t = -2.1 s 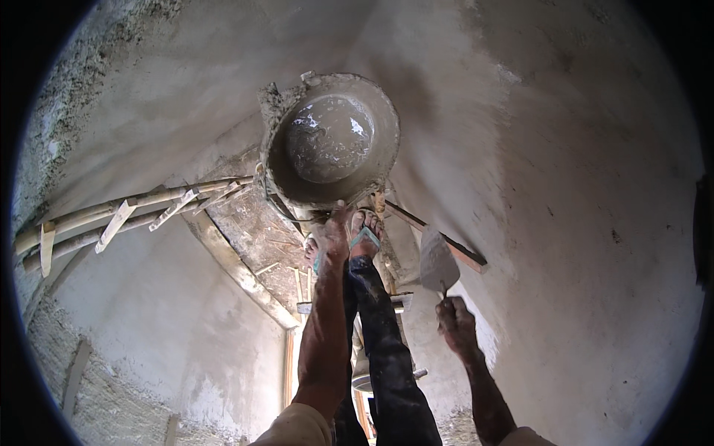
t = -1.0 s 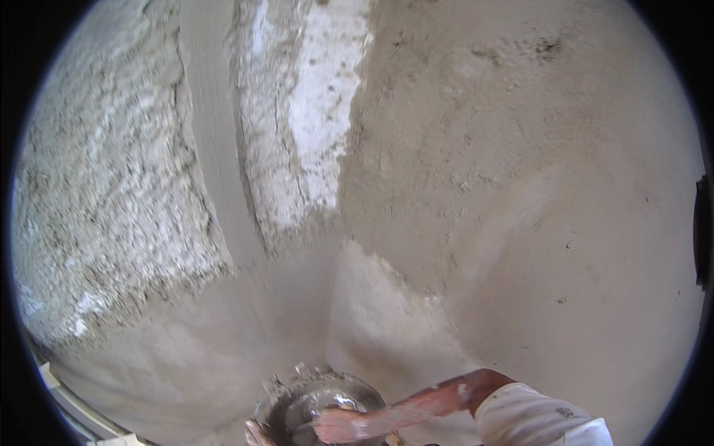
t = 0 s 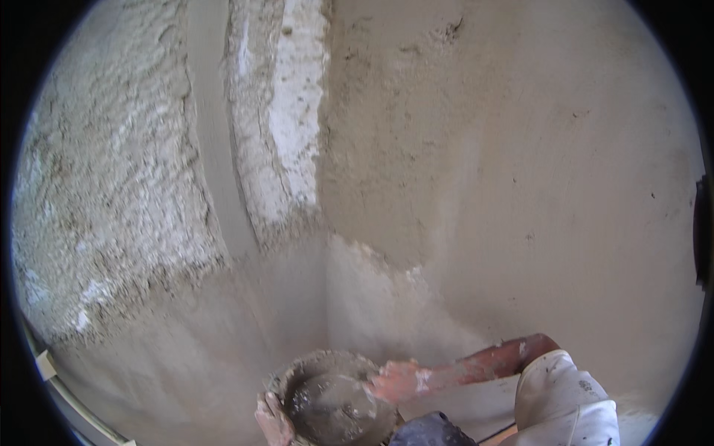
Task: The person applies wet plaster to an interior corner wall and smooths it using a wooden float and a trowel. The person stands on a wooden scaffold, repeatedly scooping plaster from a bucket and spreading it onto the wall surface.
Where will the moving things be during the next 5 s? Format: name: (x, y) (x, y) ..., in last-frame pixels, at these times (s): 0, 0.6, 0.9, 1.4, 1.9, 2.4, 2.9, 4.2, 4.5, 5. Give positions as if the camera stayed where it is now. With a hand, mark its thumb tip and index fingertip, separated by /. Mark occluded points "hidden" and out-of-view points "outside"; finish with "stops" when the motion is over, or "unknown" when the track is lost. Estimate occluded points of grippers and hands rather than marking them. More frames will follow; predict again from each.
plaster-coated bucket: (331, 401) (350, 405) (345, 407) (345, 403) (345, 404) (345, 405) (343, 404) (351, 405) (344, 407) (339, 402)
metal trowel with wooden handle: (355, 390) (367, 395) (360, 423) (345, 443) (353, 408) (344, 386) (355, 414) (347, 377) (339, 412) (355, 405)
left hand: (271, 392)/(273, 392) (294, 389)/(299, 391) (291, 388)/(290, 386) (290, 388)/(290, 387) (290, 389)/(288, 387) (296, 391)/(298, 391) (292, 388)/(291, 388) (307, 379)/(305, 380) (295, 385)/(294, 386) (286, 394)/(287, 398)
right hand: (384, 395)/(370, 385) (404, 413)/(404, 405) (381, 429)/(392, 427) (357, 427)/(363, 437) (386, 401)/(385, 411) (369, 394)/(372, 389) (385, 415)/(381, 409) (379, 388)/(371, 377) (366, 416)/(361, 410) (381, 416)/(377, 409)

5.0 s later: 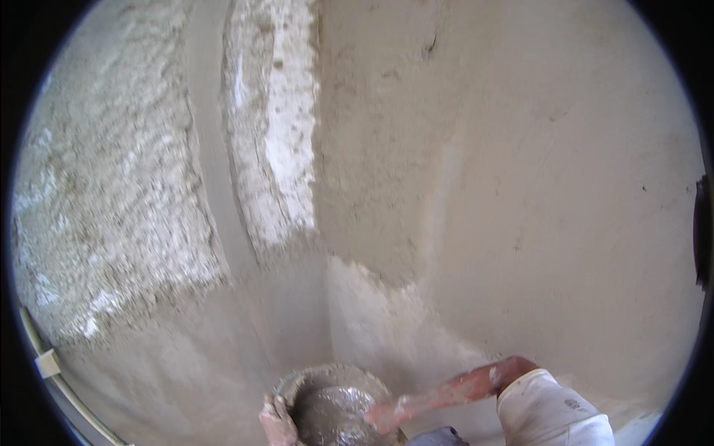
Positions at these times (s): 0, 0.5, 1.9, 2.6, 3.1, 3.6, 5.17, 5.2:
metal trowel with wooden handle: (353, 415) (336, 399) (353, 443) (315, 411) (402, 295) (362, 421) stops
left hand: (281, 397)/(284, 402) (281, 394)/(279, 393) (287, 395)/(283, 391) (251, 406)/(257, 409) (270, 409)/(258, 406) (302, 407)/(297, 409) (309, 409)/(291, 400) (309, 409)/(289, 401)
right hand: (378, 426)/(375, 419) (365, 413)/(359, 406) (375, 444)/(378, 438) (362, 403)/(358, 402) (443, 315)/(443, 315) (388, 417)/(385, 409) (401, 417)/(395, 409) (398, 422)/(394, 415)

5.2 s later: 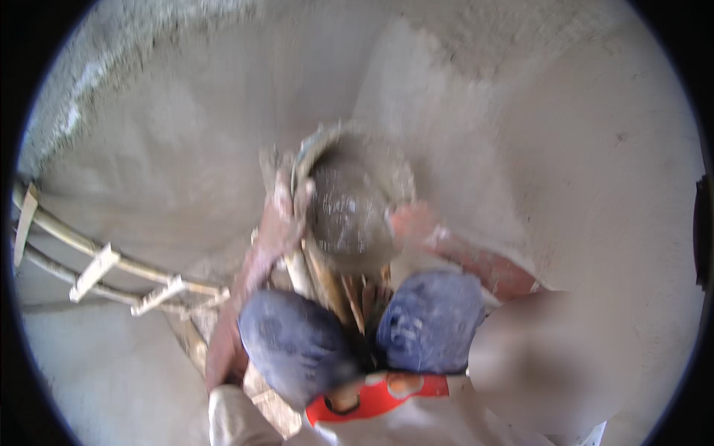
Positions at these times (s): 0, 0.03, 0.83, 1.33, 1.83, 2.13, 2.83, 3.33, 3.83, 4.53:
plaster-coated bucket: (353, 198) (351, 199) (327, 196) (348, 195) (345, 190) (316, 203) (344, 194) (340, 204) (318, 198) (337, 188)
metal trowel with wooden handle: (366, 212) (362, 217) outside (393, 178) (355, 198) (297, 138) (391, 183) (345, 220) outside (367, 164)
left hand: (313, 185)/(292, 170) (312, 186)/(289, 170) (264, 191)/(259, 184) (295, 187)/(285, 175) (289, 200)/(279, 179) (258, 201)/(249, 193) (285, 187)/(278, 175) (281, 194)/(274, 184) (254, 194)/(252, 193) (291, 171)/(283, 161)
right hand: (403, 230)/(400, 217) (398, 235)/(397, 224) (560, 45)/(544, 46) (425, 210)/(430, 195) (389, 221)/(391, 210) (394, 162)/(387, 136) (423, 213)/(429, 201) (383, 230)/(386, 223) outside (405, 194)/(405, 183)

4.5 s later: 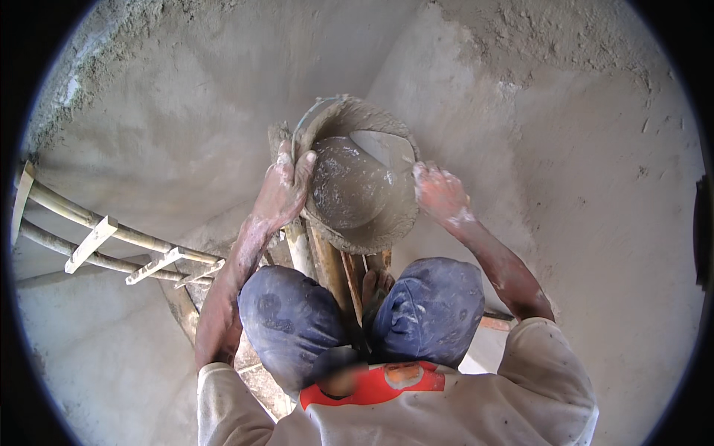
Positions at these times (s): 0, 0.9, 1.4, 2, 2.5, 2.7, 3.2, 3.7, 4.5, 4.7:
plaster-coated bucket: (357, 175) (339, 184) (344, 174) (340, 177) (342, 177) (348, 187) (510, 359) hidden hidden hidden
metal trowel with wooden handle: (387, 151) (321, 87) hidden (445, 191) (475, 231) (459, 225) (465, 307) hidden hidden (632, 315)
left hand: (312, 153)/(301, 140) (275, 177)/(253, 168) (286, 194)/(283, 184) (282, 235)/(281, 220) (310, 218)/(307, 213) (303, 223)/(307, 229) outside unknown
right hand: (422, 187)/(423, 175) (391, 115)/(392, 97) (587, 10)/(579, 17) (435, 239)/(437, 239) (488, 276)/(487, 282) (491, 278)/(497, 261) (510, 357)/(498, 329) unknown

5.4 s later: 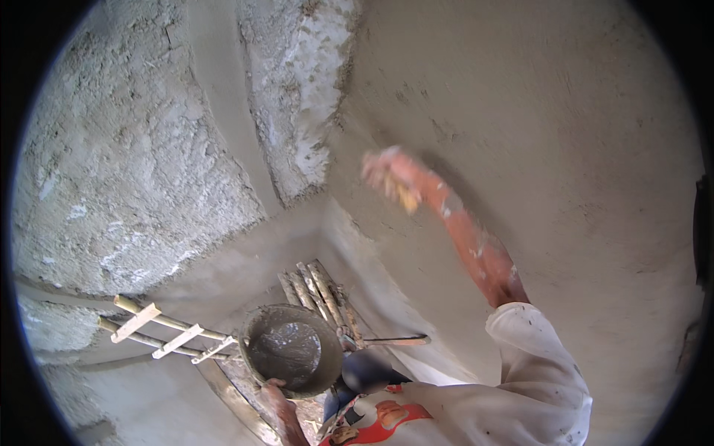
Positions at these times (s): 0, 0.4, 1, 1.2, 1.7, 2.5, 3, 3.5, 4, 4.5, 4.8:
plaster-coated bucket: (291, 350) (301, 354) (306, 349) (306, 351) (302, 359) (314, 352) (318, 361) (322, 356) (299, 362) (317, 356) (315, 353)
metal trowel with wooden handle: (348, 143) (348, 291) (306, 333) (336, 239) (323, 245) (328, 314) (358, 287) (322, 350) (501, 180) (343, 333) (329, 345)
left hand: (282, 382)/(275, 377) (290, 383)/(277, 375) (297, 383)/(286, 374) (296, 388)/(282, 379) (292, 391)/(281, 383) (298, 387)/(287, 376) (298, 389)/(291, 380) (299, 386)/(292, 381) (284, 393)/(272, 381) (288, 379)/(293, 378) (292, 386)/(285, 377)
right hand: (379, 166)/(371, 176) (380, 318)/(381, 307) (345, 335)/(347, 323) (355, 249)/(348, 251) (378, 273)/(376, 259) (369, 320)/(368, 319) (399, 315)/(401, 302) (356, 357)/(355, 348) (490, 228)/(478, 226) (367, 350)/(366, 340) (362, 352)/(363, 343)

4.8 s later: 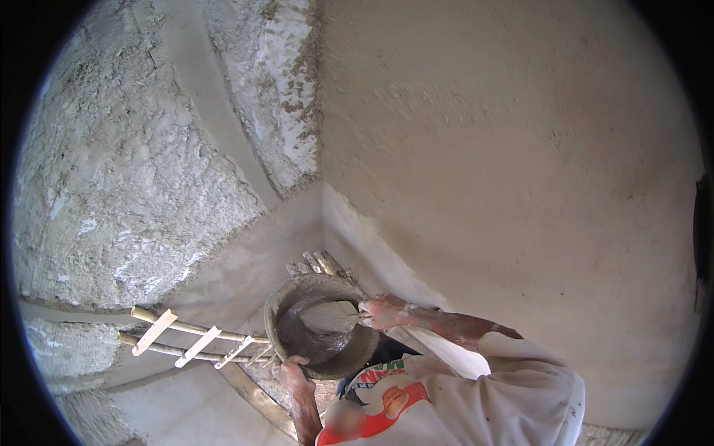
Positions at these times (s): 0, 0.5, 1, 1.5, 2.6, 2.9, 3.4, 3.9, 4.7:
plaster-coated bucket: (321, 327) (310, 340) (332, 326) (329, 330) (313, 342) (316, 346) (329, 332) (321, 337) (332, 308)
metal trowel with wooden handle: (334, 317) (405, 165) (340, 320) (417, 172) (325, 268) (372, 181) (340, 328) (425, 194) (350, 291)
left hand: (303, 362)/(295, 354) (300, 372)/(296, 370) (309, 361)/(303, 355) (308, 361)/(306, 360) (304, 374)/(298, 371) (306, 378)/(299, 375) (305, 362)/(299, 354) (306, 369)/(300, 363) (321, 332)/(312, 327)
right hand: (365, 320)/(366, 312) (407, 211)/(406, 216) (368, 325)/(366, 318) (432, 213)/(425, 211) (354, 264)/(355, 268) (394, 221)/(395, 215) (367, 334)/(365, 326) (422, 231)/(419, 229) (366, 304)/(366, 298)

